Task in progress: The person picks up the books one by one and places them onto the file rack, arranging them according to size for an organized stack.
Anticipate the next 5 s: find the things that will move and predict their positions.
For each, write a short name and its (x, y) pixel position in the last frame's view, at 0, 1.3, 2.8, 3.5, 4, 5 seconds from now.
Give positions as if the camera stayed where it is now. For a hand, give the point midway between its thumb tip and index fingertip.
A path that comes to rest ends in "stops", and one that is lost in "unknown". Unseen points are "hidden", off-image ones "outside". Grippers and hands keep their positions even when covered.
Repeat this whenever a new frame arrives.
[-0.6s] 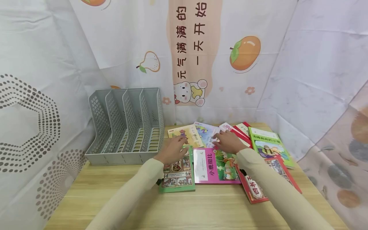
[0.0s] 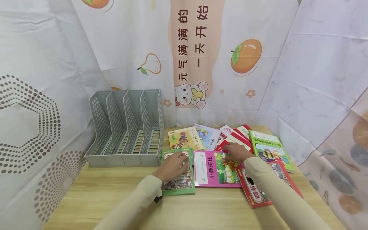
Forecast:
green-bordered 四书五经 book: (178, 174) (178, 174) (174, 170) (176, 172) (177, 172) (187, 160)
left hand: (192, 164) (168, 188) (166, 182) (165, 181) (166, 182) (173, 180)
right hand: (225, 158) (196, 181) (188, 175) (193, 176) (192, 178) (203, 166)

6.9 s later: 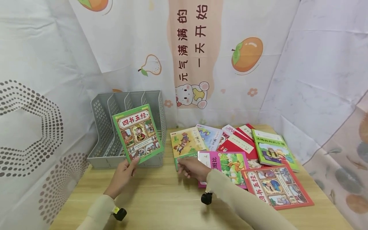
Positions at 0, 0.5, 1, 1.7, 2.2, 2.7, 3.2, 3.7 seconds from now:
green-bordered 四书五经 book: (139, 134) (125, 135) (119, 135) (110, 132) (103, 132) (95, 131) (88, 131) (88, 131)
left hand: (138, 166) (127, 167) (123, 166) (117, 163) (110, 162) (104, 160) (98, 160) (92, 158)
right hand: (180, 165) (163, 157) (160, 153) (160, 153) (159, 156) (160, 157) stops

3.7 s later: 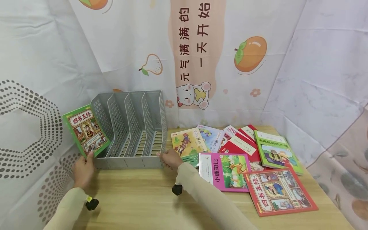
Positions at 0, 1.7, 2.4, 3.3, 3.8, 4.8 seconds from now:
green-bordered 四书五经 book: (87, 132) (104, 129) (99, 126) stops
left hand: (91, 159) (99, 139) (95, 137) (103, 142) (102, 142) (113, 138)

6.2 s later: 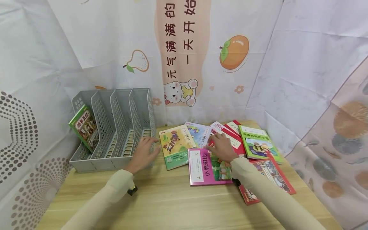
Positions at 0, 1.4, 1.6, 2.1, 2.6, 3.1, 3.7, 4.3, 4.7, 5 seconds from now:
red-bordered 四书五经 book: (266, 179) (266, 179) (265, 183) (267, 188) (263, 186) (259, 184) (242, 162) (231, 155) (226, 155) (223, 155)
left hand: (163, 144) (206, 174) (206, 178) (206, 181) (207, 182) (207, 182) (214, 185) (230, 184) (230, 179) (227, 179)
right hand: (210, 146) (273, 172) (273, 173) (277, 174) unknown

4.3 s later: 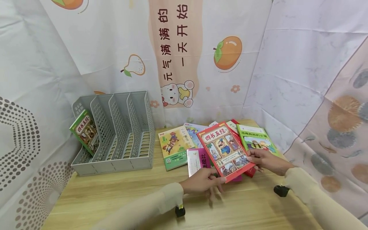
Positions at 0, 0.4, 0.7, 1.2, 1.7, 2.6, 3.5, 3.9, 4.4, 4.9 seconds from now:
red-bordered 四书五经 book: (226, 152) (221, 152) (218, 152) (207, 147) (190, 141) (165, 136) (143, 132) (135, 132) (130, 133) (123, 133)
left hand: (227, 182) (227, 177) (224, 177) (211, 170) (195, 165) (173, 161) (153, 156) (147, 156) (142, 158) (135, 159)
right hand: (251, 161) (246, 161) (242, 163) (236, 165) (226, 167) (210, 168) (197, 169) (192, 168) (188, 166) (178, 167)

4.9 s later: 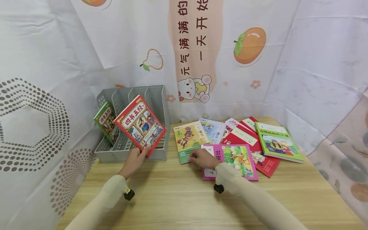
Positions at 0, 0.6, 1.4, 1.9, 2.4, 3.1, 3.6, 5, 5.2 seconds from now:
red-bordered 四书五经 book: (141, 126) (136, 126) (133, 127) (132, 126) (122, 124) (113, 124) (111, 122) (91, 125) (94, 125)
left hand: (151, 152) (146, 152) (145, 152) (142, 152) (134, 149) (123, 148) (117, 147) (101, 149) (102, 149)
right hand: (192, 162) (174, 156) (164, 152) stops

